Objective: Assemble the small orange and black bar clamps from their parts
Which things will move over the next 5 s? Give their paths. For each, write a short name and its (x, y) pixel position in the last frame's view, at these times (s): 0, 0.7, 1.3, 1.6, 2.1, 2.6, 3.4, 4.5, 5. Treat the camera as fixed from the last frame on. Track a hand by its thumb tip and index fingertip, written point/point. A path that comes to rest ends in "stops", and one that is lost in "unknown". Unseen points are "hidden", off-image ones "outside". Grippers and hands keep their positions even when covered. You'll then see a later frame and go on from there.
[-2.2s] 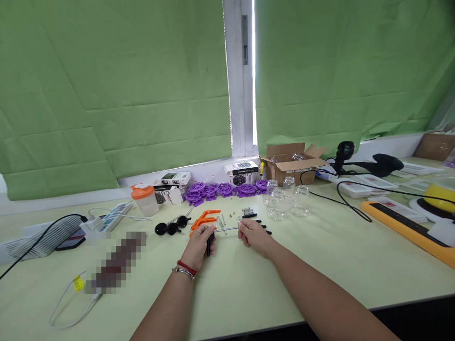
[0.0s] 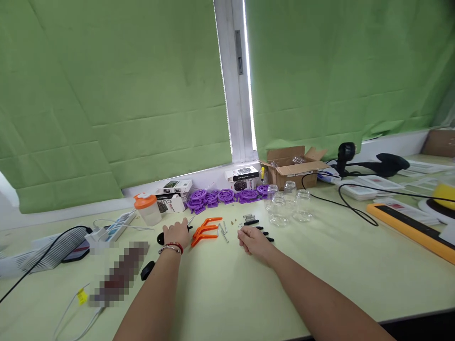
metal clamp bar with black head: (190, 224) (190, 222) (201, 226) (196, 225) (200, 232) (213, 252) stops
left hand: (186, 231)/(187, 224) (189, 225)/(188, 224) (206, 236)/(201, 224) (201, 240)/(199, 223) (203, 231)/(202, 227) (212, 245)/(215, 243) (217, 242)/(218, 242) stops
right hand: (239, 231)/(242, 240) (240, 231)/(243, 240) (240, 219)/(236, 217) (239, 220)/(235, 220) (239, 212)/(238, 213) (245, 236)/(248, 240) (242, 237)/(246, 239) (242, 237)/(246, 241) (242, 237)/(247, 243)

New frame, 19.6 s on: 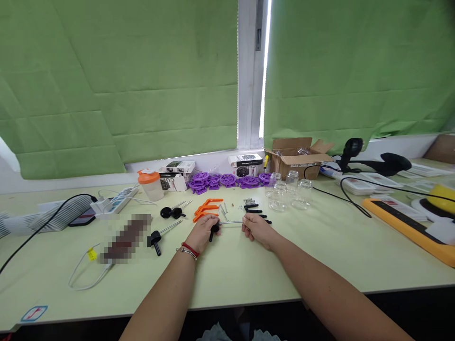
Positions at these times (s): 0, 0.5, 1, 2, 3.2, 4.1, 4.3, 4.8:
metal clamp bar with black head: (220, 225) (220, 225) (220, 226) (220, 225) (170, 239) (169, 234) stops
metal clamp bar with black head: (178, 211) (178, 211) (178, 211) (178, 211) (178, 211) (182, 209) (183, 209) (208, 205)
left hand: (218, 219)/(219, 221) (218, 220)/(219, 221) (218, 220)/(219, 221) (221, 221)/(221, 221) (173, 239)/(170, 237) (188, 216)/(180, 212) (188, 215)/(181, 211) (217, 211)/(206, 202)

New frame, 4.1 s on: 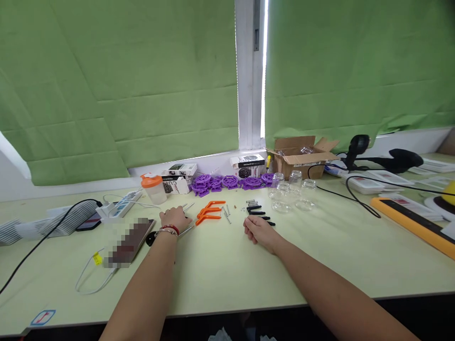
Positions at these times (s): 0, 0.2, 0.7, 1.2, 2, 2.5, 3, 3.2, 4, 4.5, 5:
metal clamp bar with black head: (184, 212) (185, 212) (209, 208) (208, 209) (208, 210) (211, 213) (222, 232) stops
left hand: (190, 219)/(182, 215) (190, 218)/(183, 214) (219, 214)/(208, 205) (219, 219)/(208, 208) (219, 220)/(208, 208) (219, 225)/(213, 209) unknown
right hand: (246, 219)/(246, 229) (246, 219)/(246, 229) (243, 222)/(243, 226) (235, 206)/(238, 207) (236, 207)/(238, 207) (240, 206)/(240, 208) (249, 228)/(249, 225) (249, 227)/(250, 225) stops

